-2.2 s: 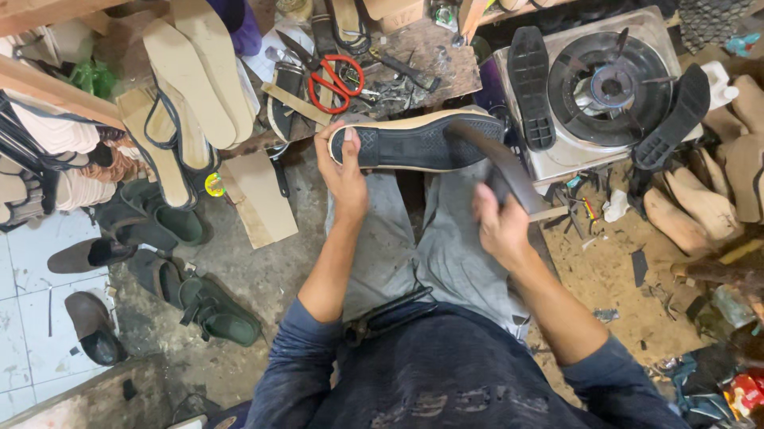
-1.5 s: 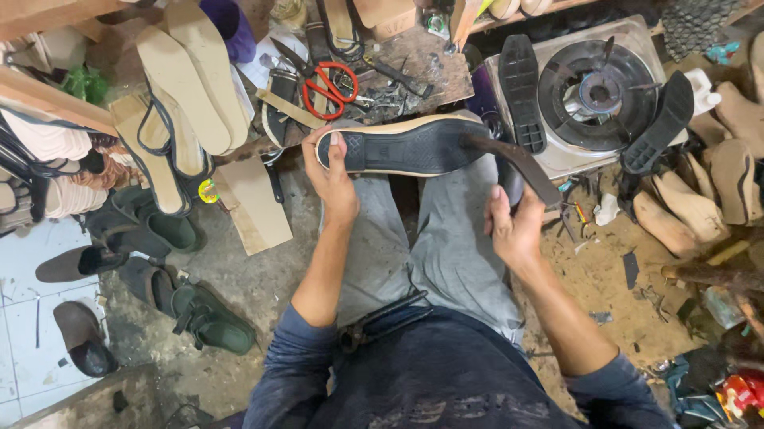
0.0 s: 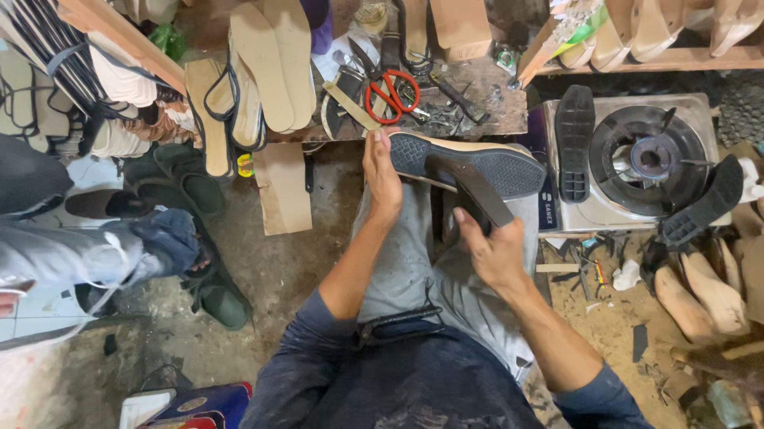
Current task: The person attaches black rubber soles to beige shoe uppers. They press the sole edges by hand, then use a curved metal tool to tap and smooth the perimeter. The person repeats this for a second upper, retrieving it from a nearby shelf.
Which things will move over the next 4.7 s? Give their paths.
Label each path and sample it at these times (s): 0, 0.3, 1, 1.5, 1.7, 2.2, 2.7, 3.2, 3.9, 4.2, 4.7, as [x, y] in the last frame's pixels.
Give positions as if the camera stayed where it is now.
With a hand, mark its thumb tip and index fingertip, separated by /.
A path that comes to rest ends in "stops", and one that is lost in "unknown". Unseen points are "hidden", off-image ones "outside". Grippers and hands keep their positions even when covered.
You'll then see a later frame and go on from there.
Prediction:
beige shoe with black sole on a last: [463, 166] [469, 170] [458, 183] [462, 181] [477, 206] [496, 202] [487, 188] [449, 221] [434, 224] [434, 225] [428, 229]
curved metal tool with black handle: [475, 198] [471, 208] [456, 281] [474, 339] stops
left hand: [376, 137]/[397, 132] [376, 139]/[398, 136] [367, 155]/[390, 150] [438, 182]/[464, 179] [468, 198]/[500, 182] [387, 177]/[381, 152] [383, 155]/[394, 115] [410, 148]/[416, 123] [384, 146]/[406, 138] [390, 148]/[409, 134] [388, 150]/[406, 145]
right hand: [460, 218]/[462, 218] [456, 228]/[462, 211] [463, 297]/[471, 272] [518, 248]/[525, 226] [487, 244]/[514, 196] [531, 232]/[559, 195] [565, 229]/[545, 188] [465, 289]/[493, 236] [455, 288]/[482, 243] [456, 290]/[482, 246] [449, 291]/[475, 251]

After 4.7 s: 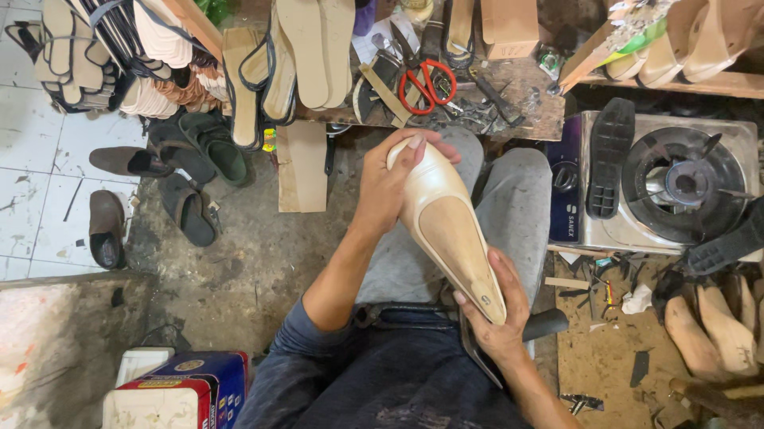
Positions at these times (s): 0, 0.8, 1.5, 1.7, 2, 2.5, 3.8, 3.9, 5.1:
beige shoe with black sole on a last: [446, 225] [462, 229] [457, 230] [455, 232] [489, 226] [499, 224] [565, 266] [605, 263] [750, 192]
left hand: [418, 139]/[435, 137] [452, 150]/[472, 138] [439, 149]/[459, 137] [424, 143]/[452, 133] [418, 154]/[463, 114] [457, 163]/[467, 117] [517, 195]/[538, 180] [500, 199]/[519, 184] [444, 194]/[462, 187]
right hand: [458, 290]/[491, 253] [460, 295]/[505, 271] [458, 293]/[498, 273] [462, 296]/[498, 278] [498, 300]/[509, 245] [516, 296]/[487, 242] [574, 320]/[533, 278] [607, 311]/[574, 280] [749, 248]/[761, 186]

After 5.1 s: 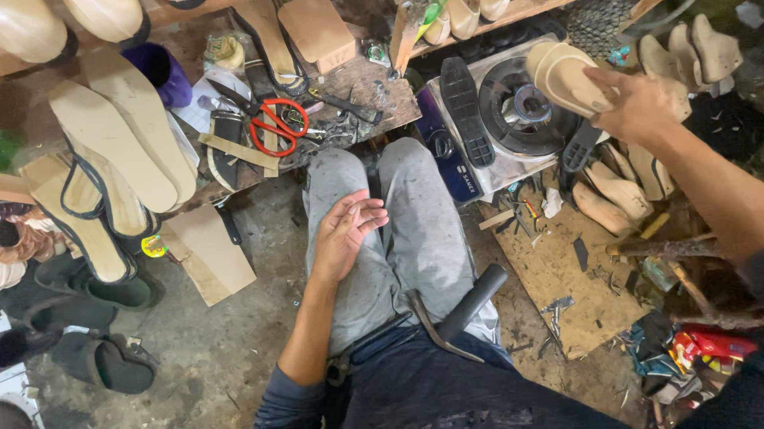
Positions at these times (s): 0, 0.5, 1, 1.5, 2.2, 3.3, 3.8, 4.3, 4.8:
beige shoe with black sole on a last: [579, 83] [544, 113] [458, 242] [357, 212] [384, 210] [385, 209] [385, 212] stops
curved metal tool with black handle: [451, 325] [451, 325] [451, 325] [465, 312] [509, 302] [504, 275] [493, 243] [478, 212] [453, 187]
left hand: [353, 210]/[366, 194] [426, 221]/[419, 182] [455, 282]/[428, 209] [362, 202]/[374, 198] [395, 202]/[385, 202] [408, 221]/[374, 215] [412, 231]/[377, 222] [417, 234]/[380, 222] [415, 232]/[383, 216]
right hand: [600, 126]/[583, 75] [605, 149]/[556, 109] [515, 220]/[505, 190] [475, 324]/[457, 304] [483, 279]/[478, 264] [478, 260]/[472, 250] [462, 243]/[456, 232] [454, 215]/[448, 209] [433, 185]/[428, 184]

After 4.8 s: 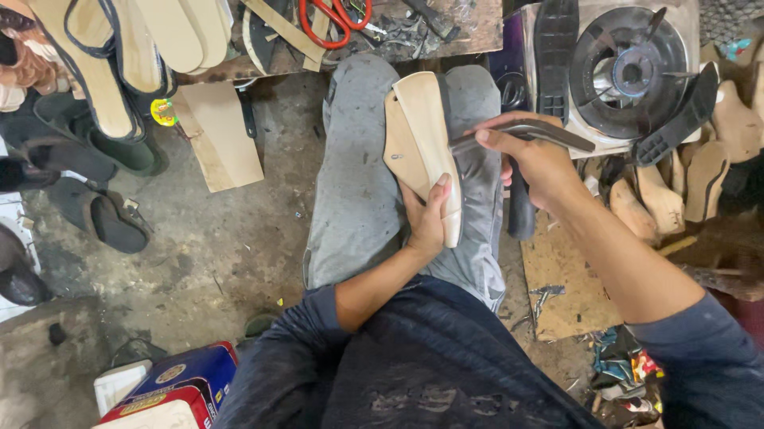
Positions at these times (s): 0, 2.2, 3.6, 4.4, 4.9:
beige shoe with black sole on a last: [423, 153] [531, 109] [420, 175] [427, 145] [432, 137]
curved metal tool with black handle: [525, 145] [449, 281] stops
left hand: [443, 180]/[413, 153] outside [368, 79]/[400, 37] [394, 105]/[376, 43] [448, 149]/[400, 64]
right hand: [484, 136]/[478, 132] [614, 171]/[593, 116] [426, 248]/[474, 211] [490, 197]/[432, 169] [473, 187]/[427, 180]

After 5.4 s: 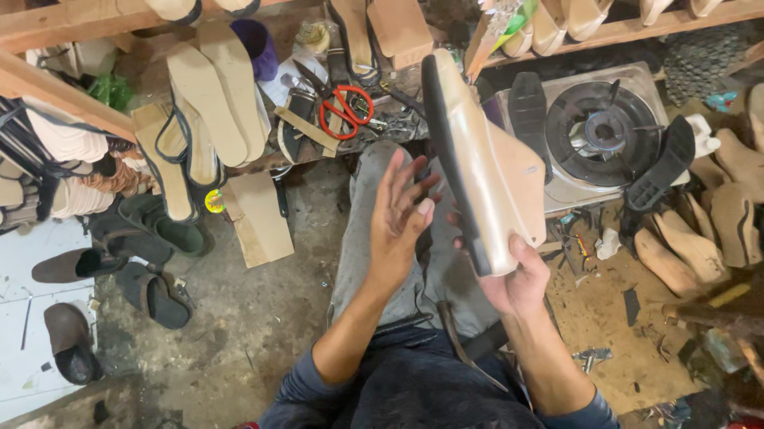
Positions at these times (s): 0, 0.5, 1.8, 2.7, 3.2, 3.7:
beige shoe with black sole on a last: [483, 167] [454, 147] [484, 212] [661, 9] [618, 4] outside
left hand: [431, 207]/[399, 153] [449, 208]/[428, 159] [453, 218]/[448, 193] [450, 310]/[482, 314] unknown
right hand: [520, 242]/[486, 197] [453, 224]/[490, 178] [478, 265]/[502, 222] [667, 17]/[667, 12] outside outside/[757, 23]

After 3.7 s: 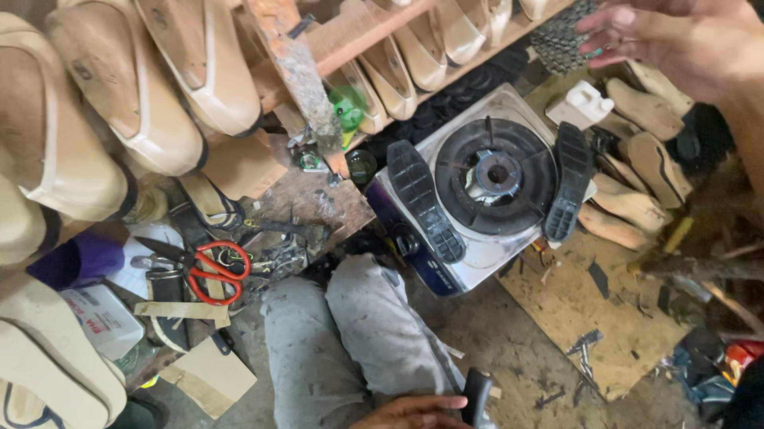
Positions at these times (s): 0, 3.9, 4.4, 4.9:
beige soleless shoe upper on a last: hidden [571, 32] [491, 240] [351, 281]
right hand: [614, 29]/[593, 16] [602, 70]/[605, 37] [508, 339]/[539, 280] [431, 388]/[428, 350]

